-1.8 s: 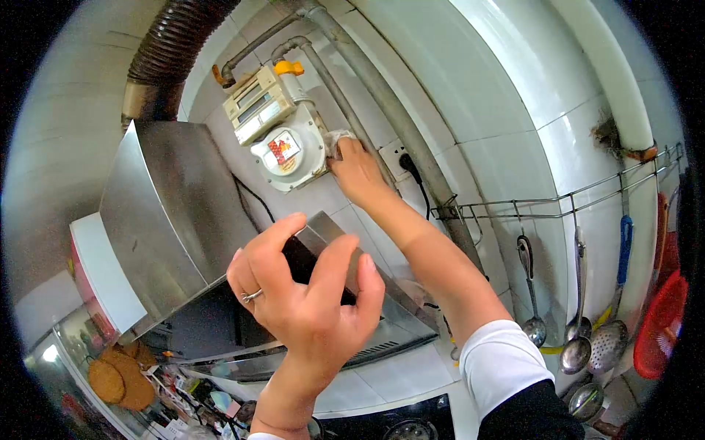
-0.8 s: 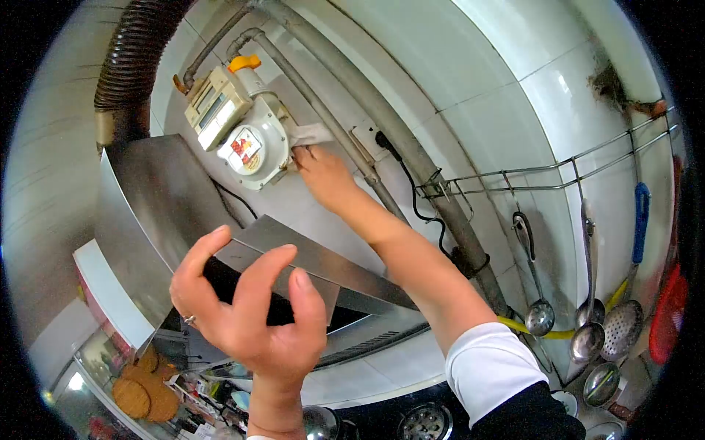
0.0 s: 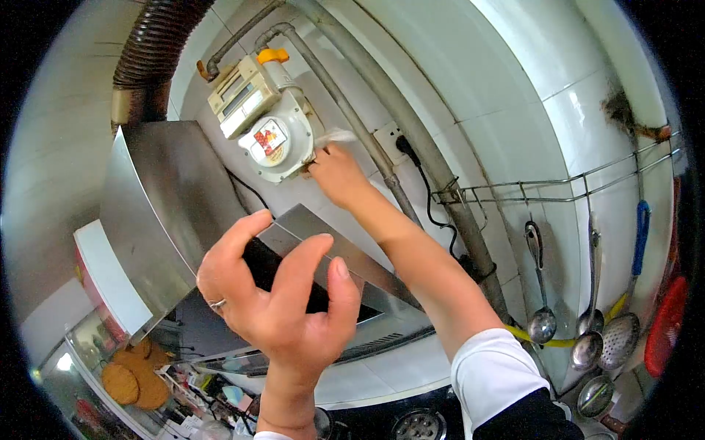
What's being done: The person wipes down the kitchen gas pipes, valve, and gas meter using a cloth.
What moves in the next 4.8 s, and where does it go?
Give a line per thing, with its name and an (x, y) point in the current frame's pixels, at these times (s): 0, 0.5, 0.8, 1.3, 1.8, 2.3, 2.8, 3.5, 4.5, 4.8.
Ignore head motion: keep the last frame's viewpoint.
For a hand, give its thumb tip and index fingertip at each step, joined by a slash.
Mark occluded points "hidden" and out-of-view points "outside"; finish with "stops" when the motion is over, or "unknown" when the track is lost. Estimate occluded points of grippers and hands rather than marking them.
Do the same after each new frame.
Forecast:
white wiping cloth: (328, 140) (299, 98) (304, 114) (275, 164) (252, 162) (206, 141) (181, 183) (239, 171) (207, 168) (191, 143)
left hand: (323, 270)/(316, 248) (326, 269)/(309, 258) (319, 271)/(290, 259) (274, 305)/(251, 270) (132, 312)/(124, 303) (166, 309)/(168, 318) (167, 314)/(167, 321) (177, 323)/(170, 320) (181, 327)/(169, 320) (177, 325)/(165, 319)
right hand: (319, 173)/(314, 168) (299, 111)/(287, 103) (301, 139)/(294, 136) (294, 189)/(272, 187) (274, 188)/(263, 190) (232, 153)/(220, 160) (182, 173)/(179, 178) (237, 159)/(238, 160) (207, 167)/(200, 169) (182, 130)/(178, 130)

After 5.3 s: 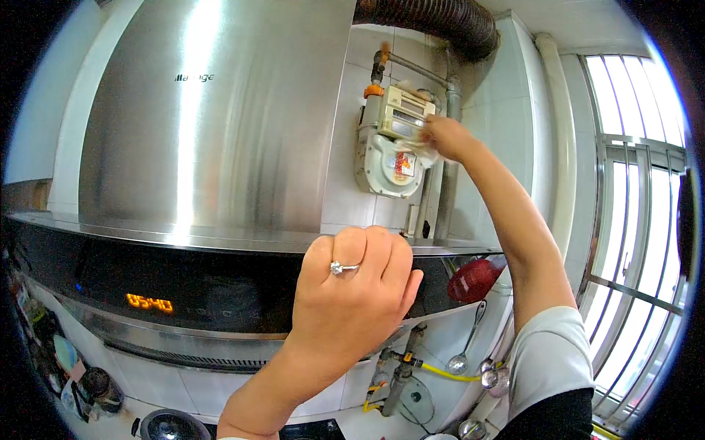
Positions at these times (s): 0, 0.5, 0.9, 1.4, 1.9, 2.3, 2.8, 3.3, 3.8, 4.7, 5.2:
white wiping cloth: (425, 148) (398, 141) (383, 131) (415, 145) (374, 147) (392, 158) (455, 181) (415, 200) (468, 151) (403, 83) (394, 92)
right hand: (428, 143)/(423, 138) (406, 136)/(397, 130) (407, 123)/(400, 118) (429, 140)/(426, 139) (396, 168)/(384, 153) (408, 174)/(409, 160) (449, 168)/(451, 165) (412, 190)/(406, 182) (464, 137)/(464, 124) (383, 98)/(386, 92) (394, 108)/(396, 102)

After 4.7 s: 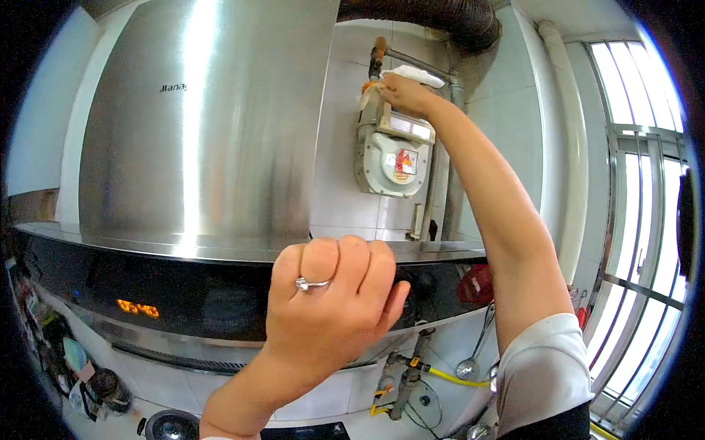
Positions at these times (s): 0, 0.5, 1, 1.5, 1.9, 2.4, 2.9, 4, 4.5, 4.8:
white wiping cloth: (399, 77) (391, 88) (425, 79) (420, 103) (398, 100) (403, 102) (439, 116) (431, 104) (431, 108) (457, 111)
right hand: (379, 94)/(382, 87) (393, 104)/(394, 97) (438, 87)/(428, 79) (433, 109)/(423, 101) (407, 112)/(403, 107) (412, 112)/(404, 87) (443, 125)/(440, 116) (425, 126)/(419, 121) (422, 130)/(425, 128) (448, 125)/(450, 106)

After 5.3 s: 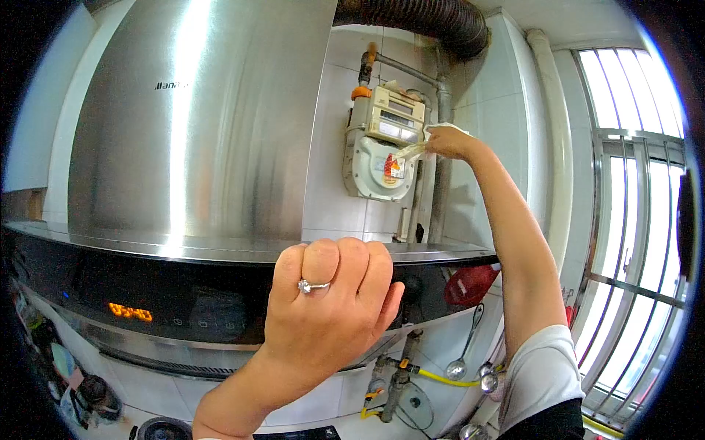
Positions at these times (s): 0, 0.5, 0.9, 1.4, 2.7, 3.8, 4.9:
white wiping cloth: (424, 141) (398, 117) (421, 124) (424, 129) (429, 125) (432, 126) (417, 119)
right hand: (423, 151)/(431, 151) (385, 147)/(388, 145) (403, 157)/(412, 152) (410, 158)/(411, 149) (441, 143)/(436, 122) (436, 142)/(429, 131) (410, 133)/(407, 124)

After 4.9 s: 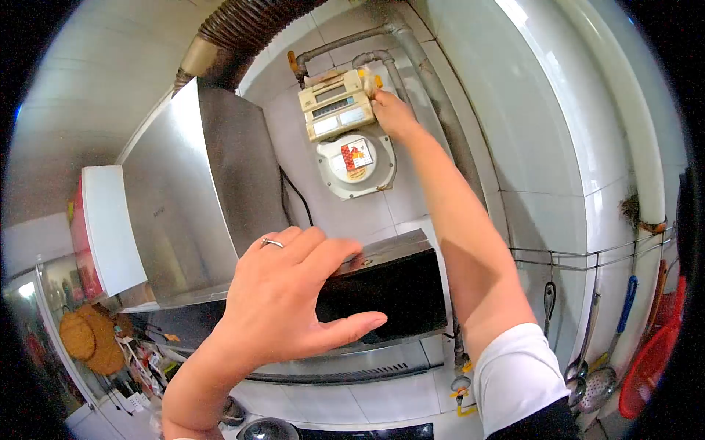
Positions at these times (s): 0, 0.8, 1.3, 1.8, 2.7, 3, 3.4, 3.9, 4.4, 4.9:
white wiping cloth: (370, 85) (383, 123) (373, 129) (411, 104) (409, 112) (406, 109) (419, 132) (430, 193) (447, 117) (457, 129)
left hand: (373, 315)/(353, 255) (370, 309)/(345, 263) (359, 312)/(339, 260) (359, 314)/(336, 264) (360, 312)/(338, 260) (362, 311)/(345, 257) (360, 313)/(349, 256) (362, 310)/(345, 259) stops
right hand: (370, 105)/(368, 95) (384, 146)/(378, 138) (389, 143)/(377, 130) (412, 119)/(418, 114) (408, 130)/(410, 121) (410, 127)/(405, 123) (419, 154)/(413, 149) (435, 212)/(434, 209) (452, 112)/(447, 104) (461, 154)/(457, 142)

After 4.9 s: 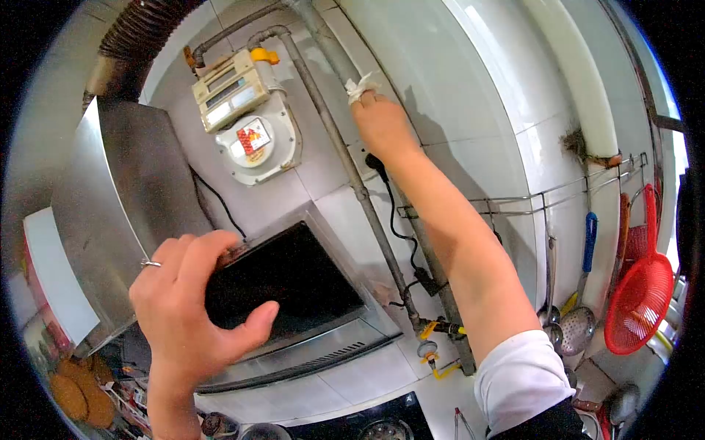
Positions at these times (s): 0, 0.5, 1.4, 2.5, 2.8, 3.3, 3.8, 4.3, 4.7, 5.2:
white wiping cloth: (360, 88) (346, 110) (334, 79) (323, 80) (298, 91) (304, 123) (302, 107) (304, 126) (329, 102) (336, 94)
right hand: (368, 113)/(362, 102) (356, 122)/(350, 110) (316, 67)/(327, 73) (340, 55)/(323, 82) (326, 59)/(328, 76) (325, 76)/(307, 104) (340, 75)/(305, 103) (324, 76)/(301, 123) (339, 81)/(316, 108) (319, 103)/(330, 109)

